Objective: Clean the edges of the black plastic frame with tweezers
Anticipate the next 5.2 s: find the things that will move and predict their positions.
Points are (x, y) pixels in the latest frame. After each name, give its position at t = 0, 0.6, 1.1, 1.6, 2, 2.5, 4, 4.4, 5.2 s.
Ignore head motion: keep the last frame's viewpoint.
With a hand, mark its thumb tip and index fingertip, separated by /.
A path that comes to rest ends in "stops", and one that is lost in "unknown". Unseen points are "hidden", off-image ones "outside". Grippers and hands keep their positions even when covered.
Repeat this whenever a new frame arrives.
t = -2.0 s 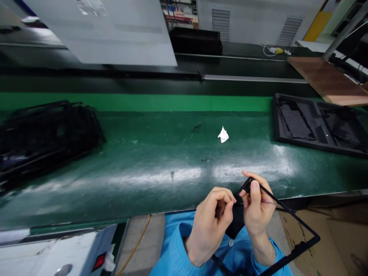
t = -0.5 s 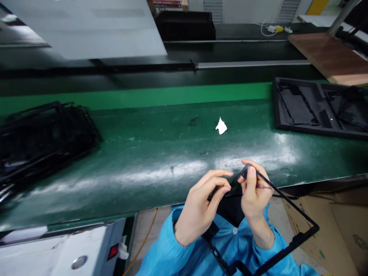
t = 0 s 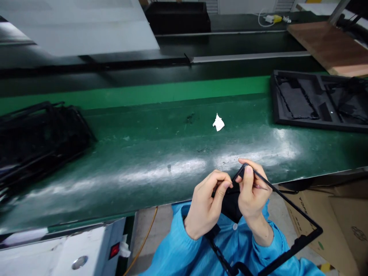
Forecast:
black plastic frame: (260, 226) (261, 225) (262, 222) (262, 224) (262, 223) (252, 228) (256, 210) (254, 214) (256, 224)
left hand: (226, 181)/(230, 188) (223, 189)/(228, 186) (222, 194)/(226, 200) (220, 187)/(222, 195) (224, 190)/(226, 196) (219, 170)/(223, 172) (211, 191)/(216, 189) (198, 169)/(200, 172) (213, 172)/(211, 177)
right hand: (249, 168)/(240, 161) (252, 167)/(243, 160) (257, 161)/(248, 158) (259, 160)/(249, 159) (258, 160)/(247, 160) (236, 163)/(228, 169) (216, 202)/(222, 217) (213, 209)/(219, 225) (222, 191)/(208, 199)

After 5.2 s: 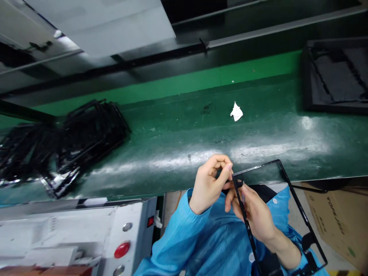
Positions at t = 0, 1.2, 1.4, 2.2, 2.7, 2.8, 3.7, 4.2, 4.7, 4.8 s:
black plastic frame: (279, 222) (289, 225) (290, 226) (279, 222) (285, 204) (283, 206) (273, 156) (269, 157) (264, 158) (261, 158)
small pink-handled tweezers: hidden hidden hidden (242, 192) (253, 199) (252, 202) hidden hidden hidden hidden
left hand: (231, 163)/(230, 169) (230, 189)/(232, 187) (230, 182)/(231, 185) (230, 164)/(226, 171) (223, 172)/(221, 181) (222, 174)/(221, 183) (238, 186)/(238, 191) (239, 190)/(244, 191) (244, 195)/(248, 199) (247, 197)/(251, 202)
right hand: (241, 183)/(226, 190) (236, 187)/(236, 199) (236, 187)/(237, 199) (228, 194)/(223, 201) (247, 192)/(238, 196) (247, 203)/(236, 193) (259, 183)/(246, 191) (260, 183)/(248, 192) (262, 180)/(251, 192) (262, 180)/(250, 193)

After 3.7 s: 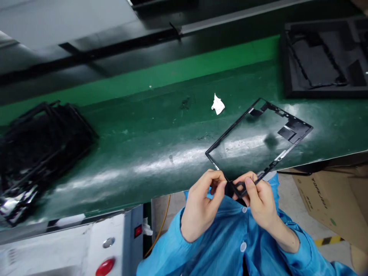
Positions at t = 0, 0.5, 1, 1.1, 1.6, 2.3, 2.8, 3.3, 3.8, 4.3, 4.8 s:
black plastic frame: (258, 147) (254, 149) (249, 150) (245, 151) (246, 151) (245, 151) (236, 154) stops
left hand: (224, 182)/(225, 187) (226, 186)/(230, 186) (231, 190)/(235, 194) (234, 191)/(238, 197) (233, 190)/(234, 195) (235, 199)/(237, 197) (241, 202)/(240, 205) (240, 207)/(241, 206) (239, 203)/(237, 209) (229, 198)/(228, 205) (235, 207)/(235, 206)
right hand: (245, 176)/(234, 185) (246, 176)/(236, 186) (248, 173)/(238, 186) (248, 173)/(238, 186) (246, 174)/(238, 188) (246, 175)/(238, 189) (245, 176)/(241, 195) (247, 176)/(240, 195) stops

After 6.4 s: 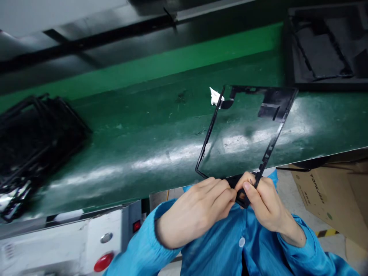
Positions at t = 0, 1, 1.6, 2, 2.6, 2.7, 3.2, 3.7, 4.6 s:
black plastic frame: (243, 142) (238, 145) (236, 146) (235, 147) (231, 149) (230, 150) (227, 155) (231, 150) (249, 139)
left hand: (234, 199)/(231, 203) (233, 202)/(232, 208) (225, 194)/(227, 205) (235, 205)/(233, 209) (227, 200)/(228, 211) (225, 200)/(227, 210) (233, 206)/(234, 216) (216, 195)/(224, 206) (218, 186)/(226, 181)
right hand: (243, 184)/(238, 199) (243, 186)/(229, 182) (247, 184)/(231, 178) (246, 183)/(230, 178) (246, 186)/(229, 180) (246, 185)/(229, 180) (245, 181)/(229, 180) (247, 178)/(232, 178) (250, 170)/(238, 166)

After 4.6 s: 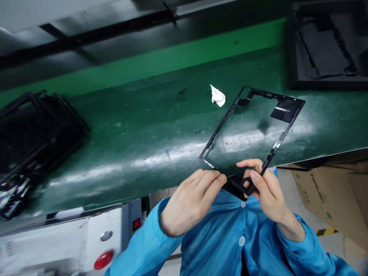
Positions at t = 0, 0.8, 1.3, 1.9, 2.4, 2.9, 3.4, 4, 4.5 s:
black plastic frame: (250, 138) (258, 142) (254, 136) (258, 131) (246, 134) (254, 132) (254, 133) (250, 133) (258, 132)
left hand: (218, 185)/(226, 180) (240, 182)/(242, 183) (246, 179)/(247, 182) (228, 175)/(232, 176) (243, 181)/(245, 187) (233, 178)/(238, 182) (228, 182)/(232, 181) (224, 175)/(229, 180) (221, 174)/(224, 175)
right hand: (250, 170)/(238, 165) (254, 197)/(252, 179) (270, 177)/(259, 178) (275, 175)/(263, 177) (268, 178)/(257, 181) (274, 177)/(263, 180) (273, 178)/(261, 179) (272, 174)/(261, 177) (278, 174)/(266, 176)

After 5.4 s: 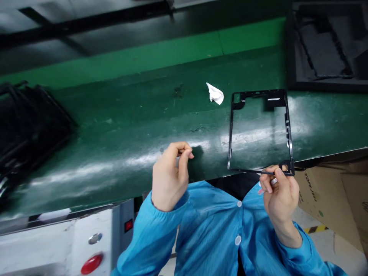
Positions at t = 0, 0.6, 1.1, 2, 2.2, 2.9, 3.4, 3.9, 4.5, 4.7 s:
black plastic frame: (260, 132) (260, 132) (262, 128) (265, 127) (271, 126) (242, 137) (226, 138) (226, 140) (223, 136) (220, 140)
left hand: (189, 152)/(191, 155) (218, 157)/(219, 160) (226, 168)/(227, 164) (233, 171)/(236, 171) (238, 180)/(242, 178) (242, 188)/(243, 186) (240, 199)/(246, 191) (229, 189)/(240, 190) (236, 195)/(238, 190) (236, 193)/(237, 191)
right hand: (276, 168)/(266, 171) (281, 166)/(274, 168) (281, 168)/(274, 168) (259, 168)/(249, 172) (257, 172)/(249, 174) (259, 169)/(248, 180) (252, 171)/(244, 186) (249, 172)/(242, 186) (248, 173)/(241, 185) (244, 173)/(240, 186)

